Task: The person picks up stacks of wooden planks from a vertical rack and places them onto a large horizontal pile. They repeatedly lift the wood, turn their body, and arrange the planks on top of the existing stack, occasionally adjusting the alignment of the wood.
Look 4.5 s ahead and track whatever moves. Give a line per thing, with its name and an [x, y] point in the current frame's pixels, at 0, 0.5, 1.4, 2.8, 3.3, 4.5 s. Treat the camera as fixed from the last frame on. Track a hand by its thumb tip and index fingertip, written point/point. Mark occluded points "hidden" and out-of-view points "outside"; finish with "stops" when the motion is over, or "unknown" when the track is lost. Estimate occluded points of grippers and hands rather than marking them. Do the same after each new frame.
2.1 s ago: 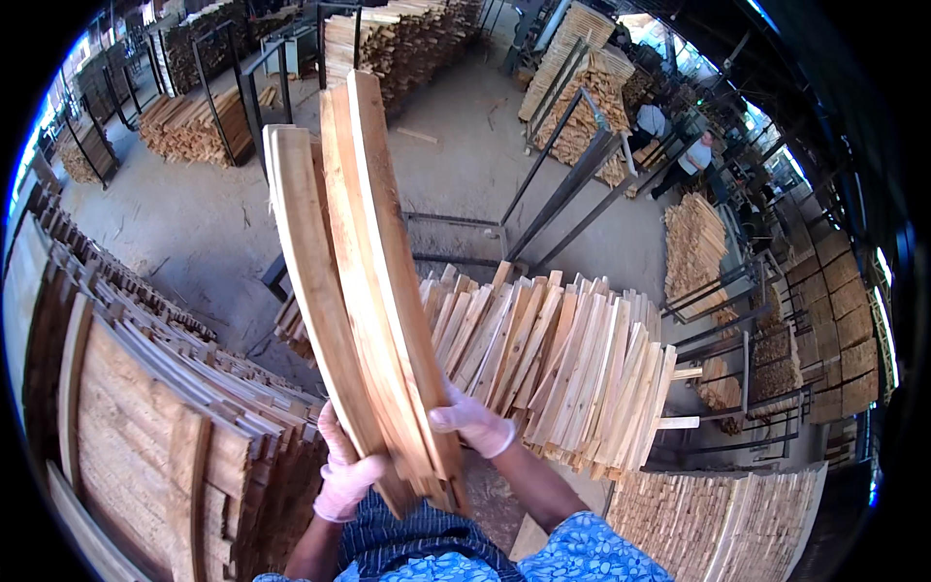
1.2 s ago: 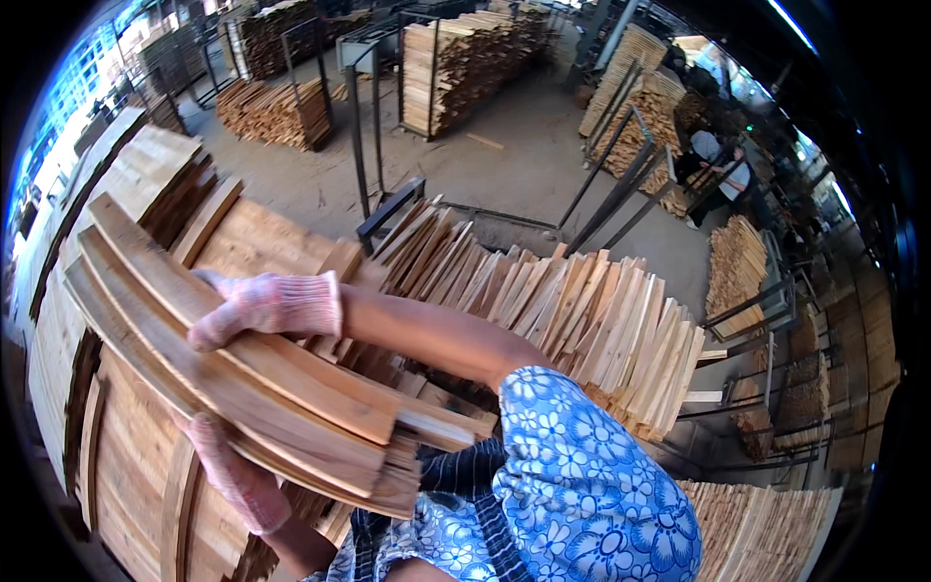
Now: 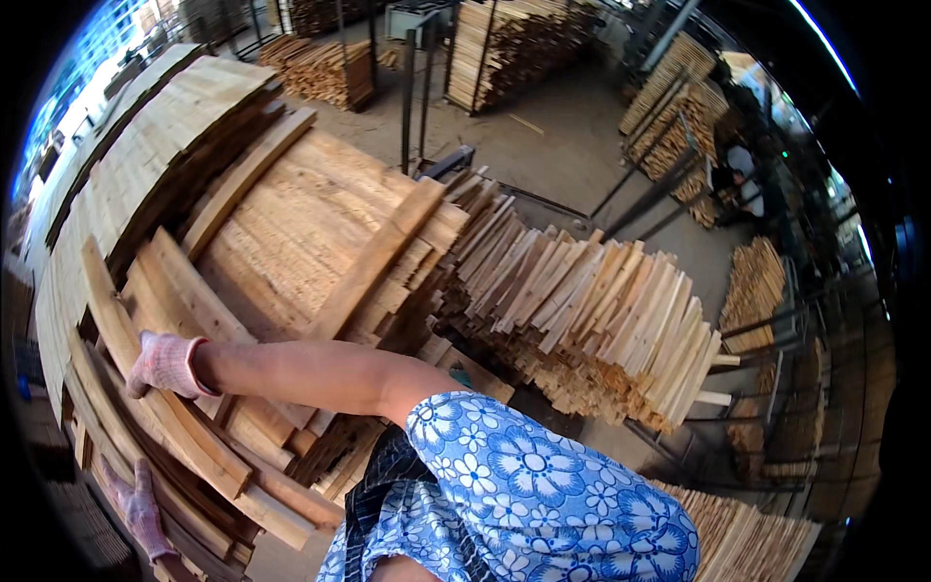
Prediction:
bundle of wooden planks: [145, 444] [142, 473] [154, 462] [133, 478] [189, 424] [165, 415]
pair of wooden planks: [157, 393] [300, 249] [308, 229] [373, 207] [281, 264] [257, 290]
left hand: [138, 463]/[101, 450] [147, 459]/[109, 430] [165, 446]/[123, 423] [132, 463]/[98, 442] [171, 397]/[153, 379] [170, 404]/[141, 403]
right hand: [145, 401]/[149, 361] [270, 234]/[282, 193] [299, 266]/[278, 223] [351, 219]/[326, 181] [233, 274]/[233, 234] [318, 211]/[308, 168]

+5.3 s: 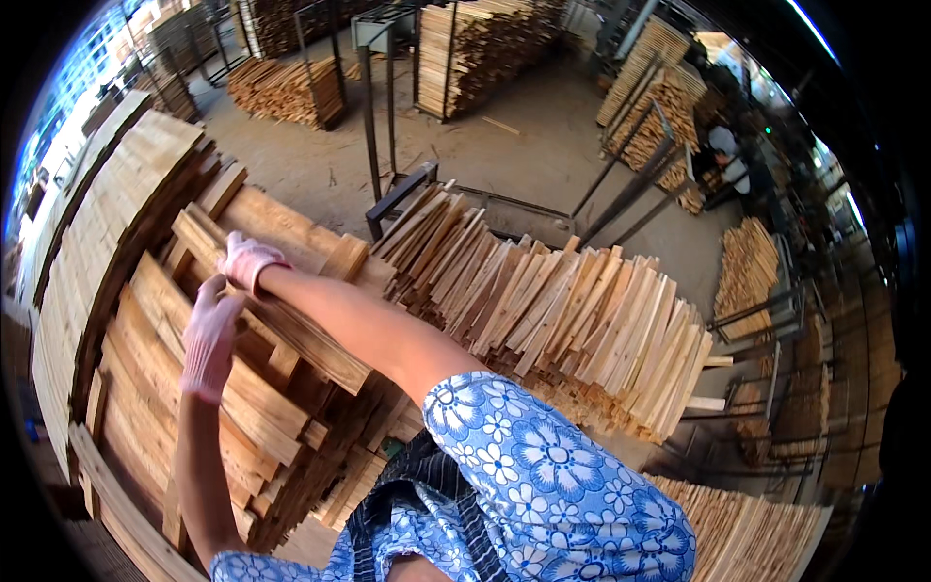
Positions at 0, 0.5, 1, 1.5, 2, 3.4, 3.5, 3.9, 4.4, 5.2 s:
small bunch of thin wooden planks: [124, 517] [136, 519] [146, 519] [136, 521] [147, 505] [217, 323] [224, 321] hidden hidden hidden
left hand: [222, 300]/[218, 277] [117, 487]/[109, 489] [120, 480]/[110, 479] [106, 484]/[91, 472] [150, 494]/[119, 475] [208, 272]/[192, 256] [238, 226]/[230, 204] [502, 201]/[492, 199] [448, 306]/[444, 307] [345, 252]/[334, 256]
right hand: [207, 266]/[225, 247] [233, 308]/[219, 299] [124, 452]/[113, 409] [107, 459]/[111, 438] [276, 244]/[253, 212] [525, 299]/[526, 291] [529, 311]/[529, 306] [471, 360]/[470, 355] [451, 340]/[450, 341] [413, 268]/[426, 262]

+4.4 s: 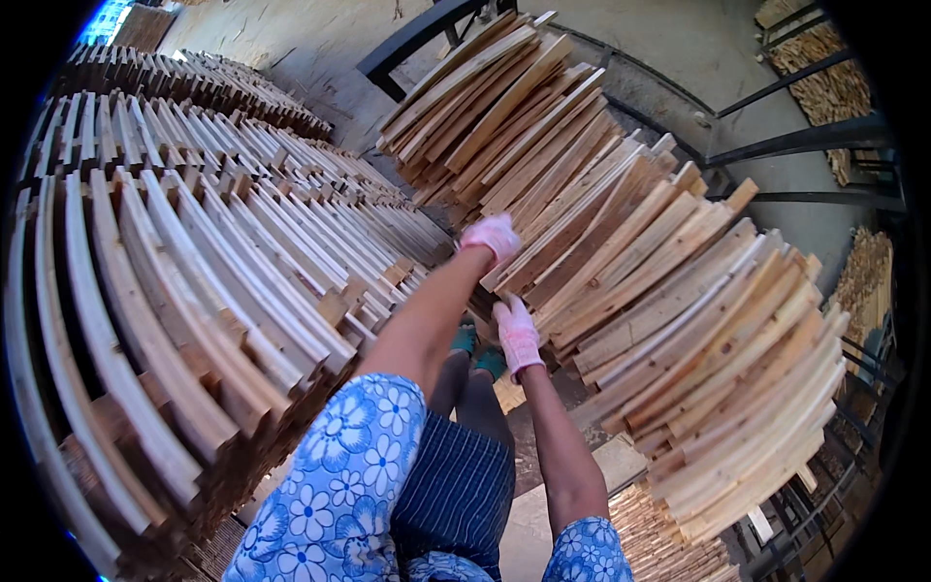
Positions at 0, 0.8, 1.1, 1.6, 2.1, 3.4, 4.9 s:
bundle of pale wooden planks: [458, 80] [458, 80] [466, 125] [475, 113] [489, 134] [528, 293] hidden
left hand: [511, 237]/[506, 231] [363, 109]/[351, 114] [373, 109]/[371, 114] [433, 139]/[427, 154] [472, 154]/[446, 146] [483, 338]/[484, 330] unknown
right hand: [499, 302]/[502, 294] [470, 144]/[498, 135] [460, 135]/[501, 140] [481, 129]/[509, 152] [491, 156]/[524, 161] [522, 360]/[529, 338] unknown

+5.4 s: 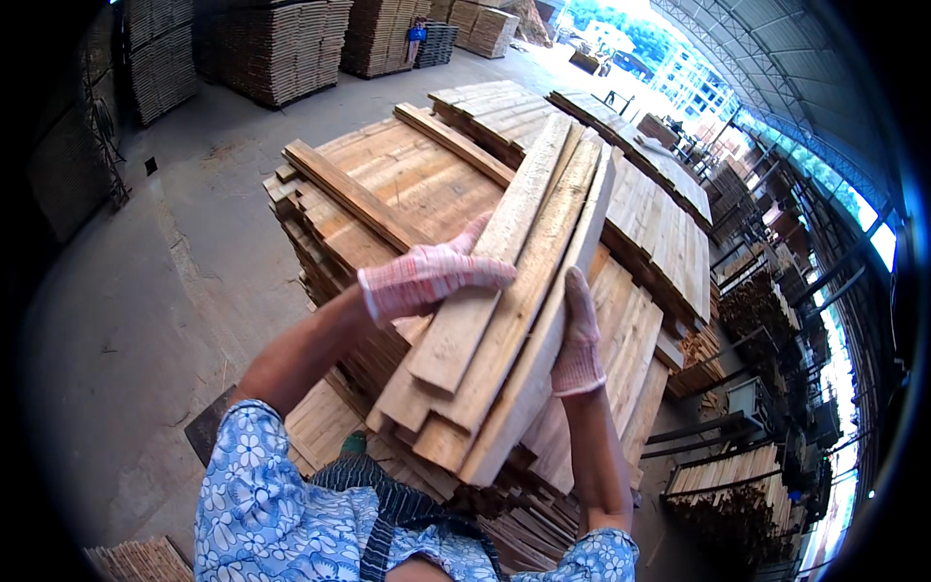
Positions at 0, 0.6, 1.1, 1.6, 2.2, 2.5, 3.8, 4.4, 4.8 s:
bundle of pale wooden planks: [516, 284] [421, 207] [409, 197] [409, 197] [409, 197] [409, 197] [409, 197] [387, 184] [398, 195]
small bunch of wide wooden planks: hidden [461, 242] [623, 392] [643, 421] [650, 437] [650, 432] [652, 420] [642, 399] [642, 399]
left hand: [516, 278]/[490, 223] [404, 198]/[390, 170] [499, 314]/[526, 282] [602, 420]/[619, 393] [585, 512]/[621, 475] [555, 533]/[605, 502] [580, 466]/[618, 428] [398, 187]/[395, 149] [421, 204]/[405, 161]
right hand: [577, 272]/[538, 264] [479, 214]/[490, 228] [637, 369]/[637, 367] [644, 408]/[643, 400] [634, 414]/[667, 393] [634, 404]/[665, 389] [666, 370]/[671, 356] [452, 206]/[477, 193] [417, 160]/[467, 169]

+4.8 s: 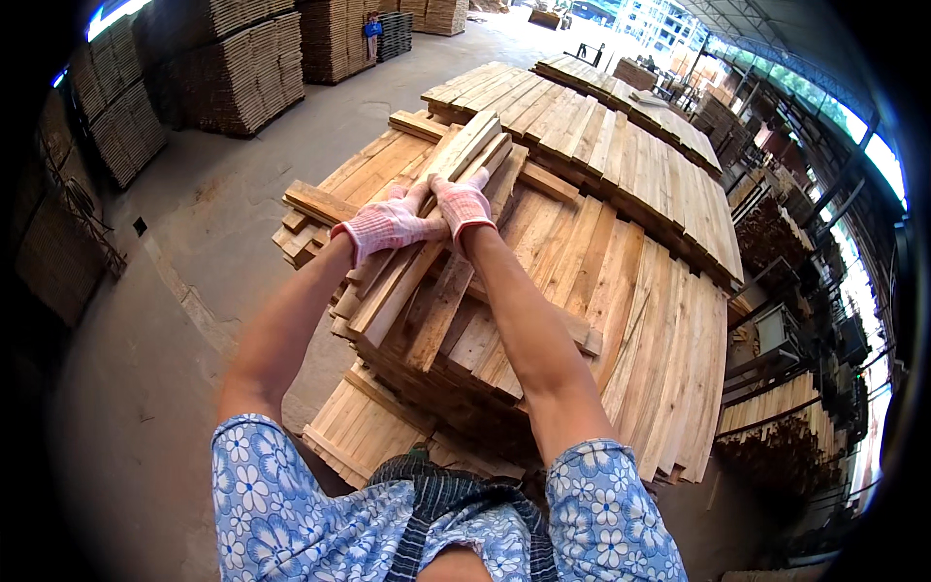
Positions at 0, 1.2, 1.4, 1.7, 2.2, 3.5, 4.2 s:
bundle of pale wooden planks: [422, 218] [421, 207] [400, 211] [380, 178] [361, 190] [361, 192] [390, 153]
narrow wooden plank: hidden hidden hidden hidden [483, 256] [618, 297] [654, 264]
left hand: [456, 229]/[420, 180] [422, 228]/[423, 186] [412, 221]/[408, 182] [385, 202]/[390, 162] [374, 196]/[364, 164] [373, 182]/[396, 156] [388, 169]/[399, 140]
right hand: [434, 177]/[485, 173] [708, 365]/[722, 348] [709, 361]/[721, 340] [721, 319]/[736, 288] [465, 216]/[497, 183] [627, 339]/[633, 301] [649, 279]/[638, 250]

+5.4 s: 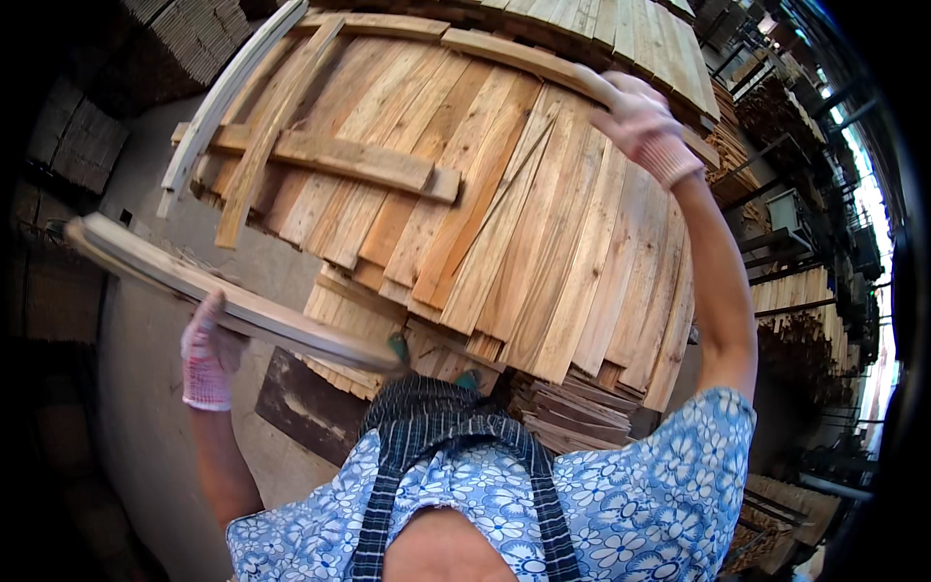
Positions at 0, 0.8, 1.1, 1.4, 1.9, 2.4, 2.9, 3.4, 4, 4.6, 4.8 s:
bundle of pale wooden planks: [218, 298] [447, 341] [484, 333] [470, 339] [455, 339] [492, 248] [540, 259] [526, 248] [534, 254] stops
wooden plank: [272, 124] [272, 124] [272, 124] [272, 124] [272, 124] [272, 124] [272, 124] [272, 124] [272, 124] [334, 119] [320, 106]
pale wooden planks: [218, 90] [218, 90] [218, 90] [218, 90] [218, 90] [218, 90] [218, 90] [218, 90] [221, 107] [222, 111] [243, 113]
left hand: [210, 295]/[223, 286] [442, 329]/[454, 332] [486, 330]/[501, 330] [488, 341]/[502, 342] [461, 333]/[476, 326] [546, 371]/[563, 309] [455, 252]/[484, 203] [506, 270]/[535, 231] [227, 97]/[232, 86] [255, 81]/[255, 66] [260, 97]/[263, 71]
right hand: [591, 113]/[579, 69] [680, 204]/[695, 197] [676, 202]/[682, 197] [682, 202]/[690, 191] [633, 233]/[644, 201] [584, 311]/[574, 266] [542, 296]/[534, 248] [608, 319]/[603, 277] [315, 114]/[336, 74] [328, 54]/[352, 44] [318, 48]/[363, 35]

